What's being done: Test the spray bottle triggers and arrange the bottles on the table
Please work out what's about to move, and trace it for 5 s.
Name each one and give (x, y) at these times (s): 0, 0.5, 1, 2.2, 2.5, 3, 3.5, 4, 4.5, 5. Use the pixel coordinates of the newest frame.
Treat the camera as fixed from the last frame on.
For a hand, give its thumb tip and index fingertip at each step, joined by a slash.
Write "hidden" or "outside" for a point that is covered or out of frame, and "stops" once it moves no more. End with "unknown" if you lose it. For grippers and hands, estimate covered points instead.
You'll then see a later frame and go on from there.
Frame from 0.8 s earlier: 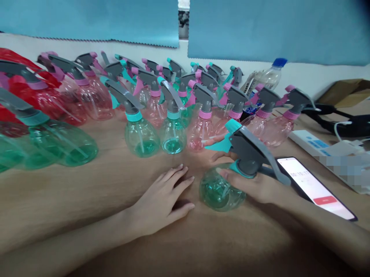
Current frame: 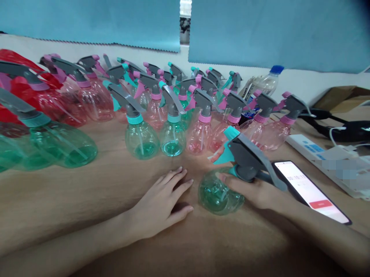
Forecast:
right hand: (222, 171)/(221, 175) (217, 170)/(214, 177) (217, 169)/(207, 177) unknown

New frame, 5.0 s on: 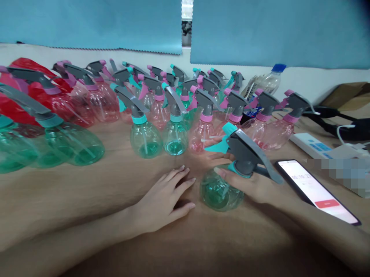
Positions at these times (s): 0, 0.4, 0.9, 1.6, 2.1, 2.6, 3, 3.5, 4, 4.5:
right hand: (215, 166)/(201, 155) (217, 168)/(217, 180) (220, 169)/(203, 154) (222, 168)/(222, 171) unknown

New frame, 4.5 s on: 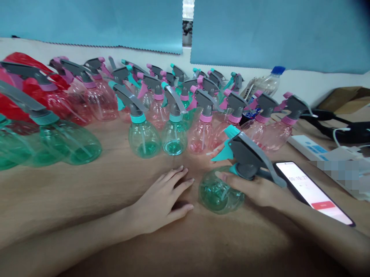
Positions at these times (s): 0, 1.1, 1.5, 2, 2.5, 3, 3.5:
green spray bottle with grey and teal trigger: (228, 183) (204, 190) (131, 191) (101, 152) (107, 138) (105, 135) (105, 135)
green spray bottle with grey and teal trigger: (143, 132) (143, 132) (143, 132) (143, 132) (144, 138) (144, 140) (156, 177)
left hand: (192, 208)/(193, 181) (194, 220)/(191, 179) (143, 214)/(132, 180) (104, 164)/(84, 142) (116, 150)/(97, 127) (88, 181)/(84, 163) (155, 213)/(140, 166)
right hand: (220, 170)/(215, 169) (187, 172)/(181, 158) (71, 208)/(98, 163) (139, 146)/(153, 131) (128, 139)/(147, 120) (120, 150)/(144, 131) (130, 209)/(156, 172)

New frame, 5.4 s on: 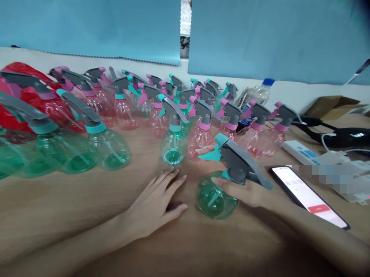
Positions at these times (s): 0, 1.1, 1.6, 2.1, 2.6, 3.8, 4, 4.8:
right hand: (214, 177)/(220, 183) (213, 179)/(205, 174) (215, 178)/(212, 174) (216, 178)/(210, 171) (214, 178)/(200, 168) (215, 177)/(207, 180) (218, 177)/(218, 187) (215, 177)/(201, 162)

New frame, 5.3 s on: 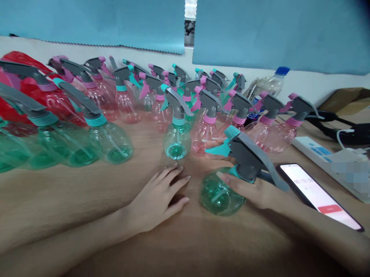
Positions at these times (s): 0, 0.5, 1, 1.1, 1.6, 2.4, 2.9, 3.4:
right hand: (219, 175)/(198, 157) (214, 175)/(196, 162) (218, 175)/(205, 160) (219, 175)/(204, 160) (219, 174)/(204, 168) (221, 173)/(210, 162) (219, 169)/(197, 139) (220, 171)/(195, 149)

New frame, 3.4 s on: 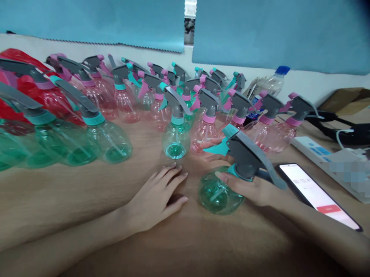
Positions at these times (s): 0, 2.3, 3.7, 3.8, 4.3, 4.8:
green spray bottle with grey and teal trigger: (228, 183) (230, 194) (139, 146) (141, 144) (142, 135) (142, 135)
left hand: (186, 199)/(188, 176) (186, 198)/(188, 177) (121, 206)/(130, 198) (121, 206)/(130, 197) (123, 204)/(132, 194) (122, 200)/(133, 189)
right hand: (219, 171)/(193, 148) (211, 186)/(211, 172) (130, 152)/(148, 143) (132, 149)/(147, 139) (141, 149)/(153, 123) (172, 144)/(187, 122)

